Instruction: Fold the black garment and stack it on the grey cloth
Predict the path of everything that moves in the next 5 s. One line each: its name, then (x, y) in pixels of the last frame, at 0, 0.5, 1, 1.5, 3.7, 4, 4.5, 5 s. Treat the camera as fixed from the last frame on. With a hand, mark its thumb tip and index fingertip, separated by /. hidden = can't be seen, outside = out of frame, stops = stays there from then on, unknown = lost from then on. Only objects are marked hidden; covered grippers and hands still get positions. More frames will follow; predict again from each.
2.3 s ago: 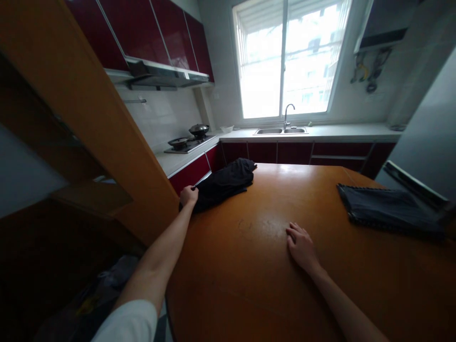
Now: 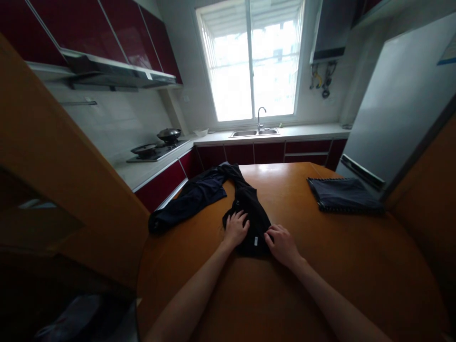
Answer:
black polo shirt: (249, 213) (255, 229) (255, 243) (259, 237) (275, 228) (274, 226) (273, 226) (265, 251)
left hand: (248, 220)/(249, 213) (254, 252)/(256, 240) (233, 230)/(238, 225) (234, 231)/(239, 228) unknown
right hand: (266, 233)/(265, 239) (264, 269)/(273, 278) (244, 215)/(246, 203) (283, 203)/(282, 205) (340, 226)/(342, 222) (339, 226)/(339, 226) (343, 227)/(344, 228) unknown

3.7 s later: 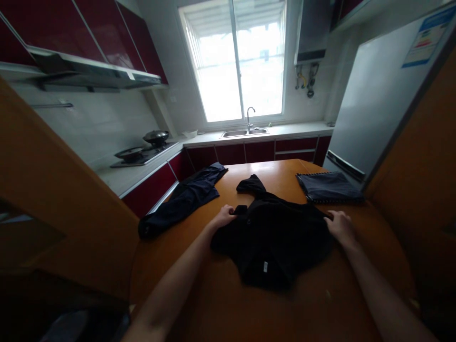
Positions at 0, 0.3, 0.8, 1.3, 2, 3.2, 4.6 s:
black polo shirt: (268, 224) (265, 222) (263, 221) (259, 245) (260, 253) (268, 252) (267, 244)

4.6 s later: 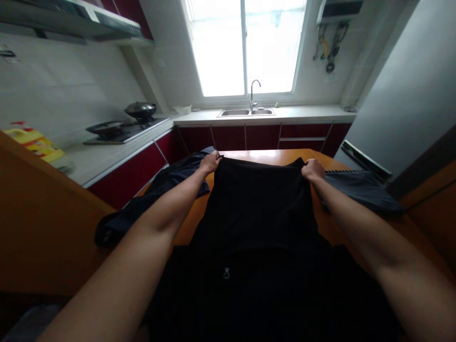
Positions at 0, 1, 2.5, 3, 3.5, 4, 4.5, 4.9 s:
black polo shirt: (262, 243) (261, 238) (261, 238) (261, 238) (261, 264) (261, 266) (261, 245) (258, 249)
left hand: (222, 160)/(220, 160) (169, 255)/(169, 240) (153, 316)/(160, 296) (204, 192)/(204, 192) (217, 182)/(217, 181) (218, 183)/(217, 181) (215, 167)/(212, 164) (254, 188)/(253, 179)
right hand: (304, 168)/(304, 166) (380, 273)/(376, 260) (398, 322)/(392, 311) (321, 188)/(317, 188) (301, 179)/(299, 177) (305, 183)/(305, 181) (299, 160)/(302, 160) (256, 191)/(258, 179)

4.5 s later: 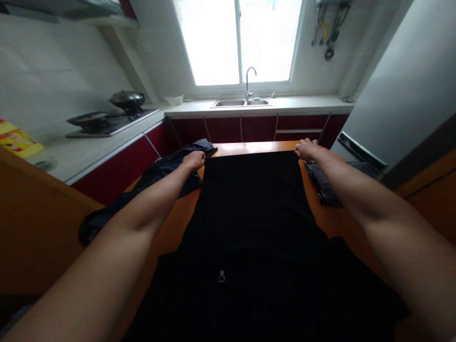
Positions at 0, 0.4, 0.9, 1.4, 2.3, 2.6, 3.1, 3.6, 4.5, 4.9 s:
black polo shirt: (256, 237) (254, 241) (254, 239) (256, 234) (256, 226) (257, 229) (258, 228) (258, 228) (259, 232) (258, 235)
left hand: (207, 161)/(205, 157) (248, 181)/(248, 172) (234, 176)/(231, 169) (235, 177)/(233, 169) (288, 314)/(291, 276) (286, 309)/(290, 274) (285, 307)/(291, 275) (285, 310)/(290, 276) (284, 315)/(291, 284) outside/(306, 324)
right hand: (295, 152)/(298, 152) (251, 184)/(252, 172) (278, 171)/(279, 163) (300, 220)/(296, 205) (360, 309)/(360, 277) (366, 310)/(363, 282) (386, 303)/(382, 273) (370, 281)/(367, 253) (406, 309)/(377, 287) (367, 286)/(341, 258)

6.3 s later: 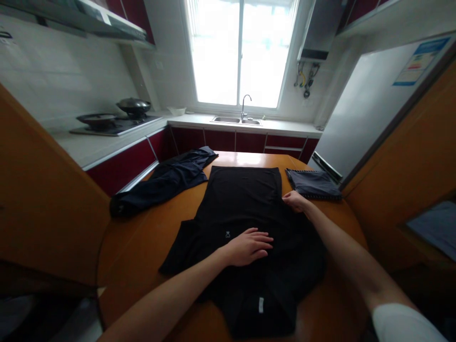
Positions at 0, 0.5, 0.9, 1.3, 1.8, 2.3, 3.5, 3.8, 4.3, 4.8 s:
black polo shirt: (250, 221) (250, 221) (252, 223) (252, 222) (253, 223) (258, 240) (247, 235) (247, 222) (248, 224) (248, 217)
left hand: (267, 255)/(276, 251) (268, 255)/(276, 251) (248, 222)/(250, 212) (230, 224)/(230, 210) (205, 291)/(211, 295) (211, 217)/(211, 216) (216, 170)/(212, 168) (213, 159)/(207, 158) (212, 165)/(210, 164) (212, 157)/(209, 159)
right hand: (278, 201)/(283, 203) (294, 200)/(294, 198) (263, 213)/(263, 202) (295, 218)/(295, 207) (319, 285)/(313, 287) (310, 224)/(306, 225) (284, 169)/(284, 168) (283, 159)/(283, 158) (280, 167)/(283, 167) (278, 155)/(278, 153)

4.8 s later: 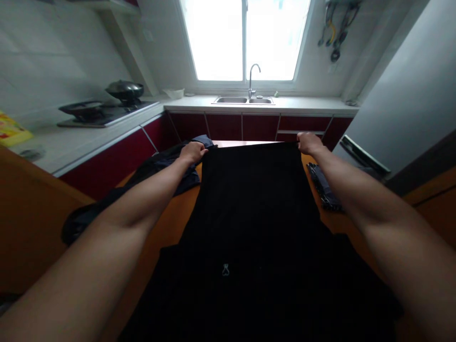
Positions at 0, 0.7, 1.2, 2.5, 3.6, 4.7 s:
black polo shirt: (256, 232) (255, 229) (254, 229) (262, 249) (263, 282) (262, 272)
left hand: (208, 151)/(204, 154) (231, 167)/(226, 160) (230, 166)/(227, 159) outside (275, 275)/(275, 249) (273, 271)/(273, 244)
right hand: (298, 145)/(299, 142) (282, 164)/(287, 158) (261, 166)/(263, 159) outside (283, 255)/(286, 230) (297, 220)/(309, 207)

